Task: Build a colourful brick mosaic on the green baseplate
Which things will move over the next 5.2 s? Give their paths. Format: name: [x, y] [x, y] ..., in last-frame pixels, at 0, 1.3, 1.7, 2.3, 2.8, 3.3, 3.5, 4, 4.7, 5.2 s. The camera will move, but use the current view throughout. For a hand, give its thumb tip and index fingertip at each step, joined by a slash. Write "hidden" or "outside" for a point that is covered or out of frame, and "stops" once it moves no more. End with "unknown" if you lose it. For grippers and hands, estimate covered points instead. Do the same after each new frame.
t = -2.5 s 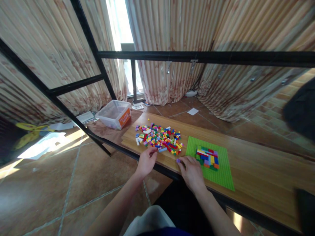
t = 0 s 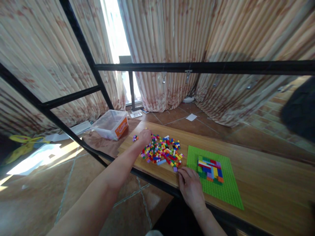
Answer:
small black brick: hidden [177, 169] [173, 168] [182, 183] [198, 185] [206, 171] [206, 171] [206, 172] hidden hidden
small yellow brick: hidden [181, 172] [180, 161] hidden hidden hidden hidden hidden hidden hidden
left hand: [150, 137]/[152, 137] [178, 173]/[180, 168] [176, 172]/[173, 165] [183, 185]/[184, 181] [195, 196]/[194, 192] [186, 193]/[184, 190] [186, 194]/[185, 191] [189, 188]/[187, 188] [196, 197]/[198, 194] [196, 190]/[196, 185]
right hand: [180, 174]/[177, 172] [183, 171]/[181, 170] [181, 161]/[179, 160] [185, 186]/[178, 179] [201, 189]/[197, 185] [208, 174]/[205, 171] [208, 174]/[205, 171] [209, 180]/[204, 172] [196, 202]/[191, 194] [209, 181]/[205, 176]

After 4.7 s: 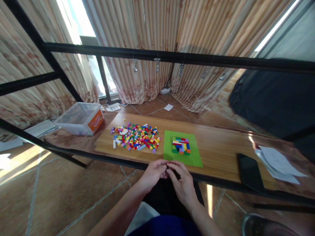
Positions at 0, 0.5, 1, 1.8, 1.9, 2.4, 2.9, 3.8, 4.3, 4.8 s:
left hand: [169, 167]/[171, 165] [169, 162]/[170, 159] [167, 160]/[168, 157] [174, 149]/[175, 152] [173, 148]/[175, 152] [177, 147]/[176, 151] [176, 147]/[176, 149] [175, 151]/[177, 148] stops
right hand: [169, 171]/[166, 166] [178, 153]/[176, 151] [177, 150]/[176, 147] [182, 154]/[180, 151] [190, 154]/[187, 152] [202, 156]/[199, 155] [199, 152]/[196, 152] [201, 148]/[197, 148] stops

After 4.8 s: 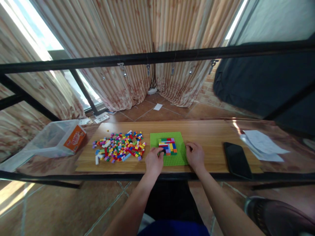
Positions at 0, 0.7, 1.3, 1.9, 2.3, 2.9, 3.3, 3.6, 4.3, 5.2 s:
left hand: [162, 153]/[164, 150] [163, 153]/[164, 149] [164, 153]/[167, 152] [164, 157]/[167, 152] [164, 158]/[167, 150] [164, 158]/[167, 150] [164, 158]/[167, 151] [162, 161]/[166, 154] [162, 164]/[165, 155] [162, 164]/[165, 157]

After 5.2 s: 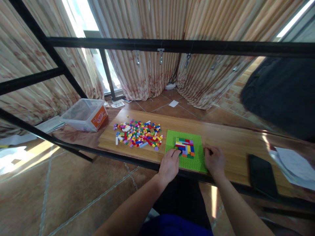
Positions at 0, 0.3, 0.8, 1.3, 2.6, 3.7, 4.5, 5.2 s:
left hand: [178, 159]/[182, 152] [178, 159]/[182, 152] [178, 158]/[182, 153] [178, 159]/[183, 154] [140, 133]/[138, 132] [140, 132]/[143, 133] [143, 133]/[143, 133] [143, 130]/[144, 134]

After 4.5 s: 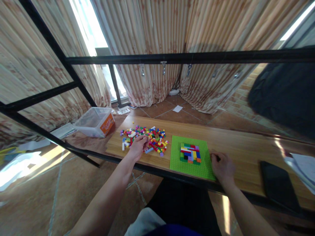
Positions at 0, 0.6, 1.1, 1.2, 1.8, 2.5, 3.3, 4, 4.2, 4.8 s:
small black brick: hidden hidden hidden hidden hidden hidden hidden [176, 144] [191, 155] [197, 157]
left hand: [149, 138]/[148, 139] [148, 136]/[149, 139] [148, 134]/[150, 136] [149, 135]/[151, 136] [148, 137]/[151, 138] [149, 134]/[151, 138] [151, 137]/[156, 138] [174, 146]/[177, 144] [190, 156]/[194, 155] [197, 158]/[199, 158]

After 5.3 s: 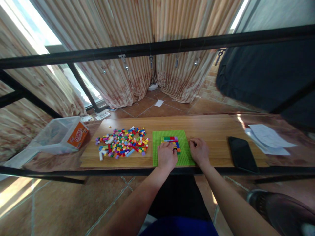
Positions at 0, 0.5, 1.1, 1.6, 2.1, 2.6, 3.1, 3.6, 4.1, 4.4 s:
left hand: [175, 150]/[177, 147] [176, 157]/[176, 148] [174, 158]/[175, 149] [175, 161]/[176, 149] [130, 139]/[133, 135] [127, 138]/[131, 135] [123, 138]/[127, 137] [127, 141]/[131, 140] [135, 141]/[140, 140] [136, 140]/[139, 141]

